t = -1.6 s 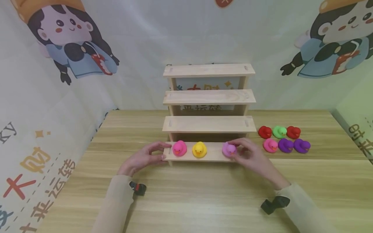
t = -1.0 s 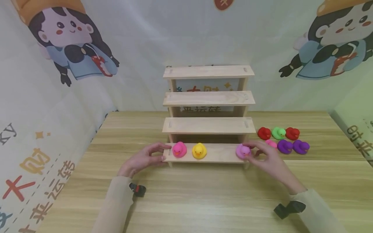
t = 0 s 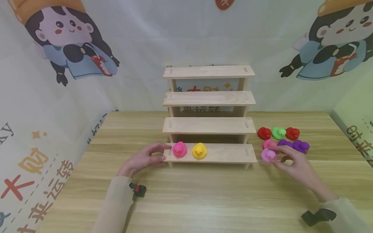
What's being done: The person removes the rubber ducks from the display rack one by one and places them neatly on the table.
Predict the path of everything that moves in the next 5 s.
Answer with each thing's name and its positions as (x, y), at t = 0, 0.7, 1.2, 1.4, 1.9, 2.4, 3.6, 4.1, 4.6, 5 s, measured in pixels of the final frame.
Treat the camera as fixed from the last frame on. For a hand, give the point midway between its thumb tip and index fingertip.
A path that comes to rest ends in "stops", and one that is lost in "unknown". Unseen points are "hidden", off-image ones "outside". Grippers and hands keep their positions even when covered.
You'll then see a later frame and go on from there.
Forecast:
light purple rubber duck: (269, 155) (274, 160) stops
right hand: (260, 153) (266, 158) (266, 158) (266, 159) (266, 153) (257, 146) (225, 141) (211, 144) (197, 145) (193, 150)

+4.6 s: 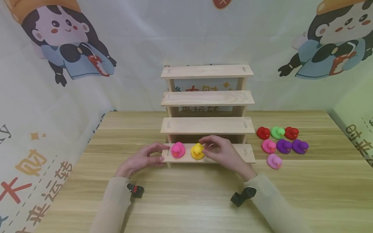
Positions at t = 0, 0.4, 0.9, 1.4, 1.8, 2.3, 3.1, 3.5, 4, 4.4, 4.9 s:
yellow rubber duck: (198, 151) (198, 152) (199, 154) (205, 154) (210, 154) (218, 153) (234, 151) (243, 150) (256, 150) (267, 150) (278, 150)
right hand: (196, 145) (191, 150) (192, 151) (197, 152) (203, 151) (210, 150) (225, 147) (234, 147) (247, 146) (258, 146) (269, 148)

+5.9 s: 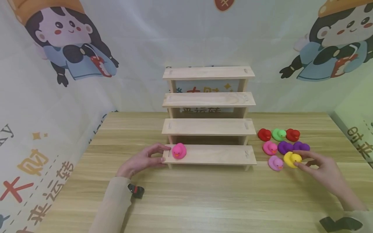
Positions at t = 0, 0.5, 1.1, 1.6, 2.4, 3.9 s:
right hand: (283, 156) (284, 158) (283, 158) (281, 159) (275, 148) (218, 148)

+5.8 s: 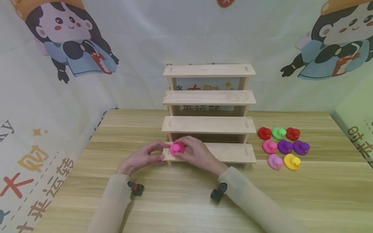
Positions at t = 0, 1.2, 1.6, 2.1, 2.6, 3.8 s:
hot pink rubber duck: (177, 149) (200, 151) (212, 151) (226, 149) (242, 147) (294, 148)
right hand: (171, 148) (195, 150) (205, 149) (221, 147) (236, 146) (285, 148)

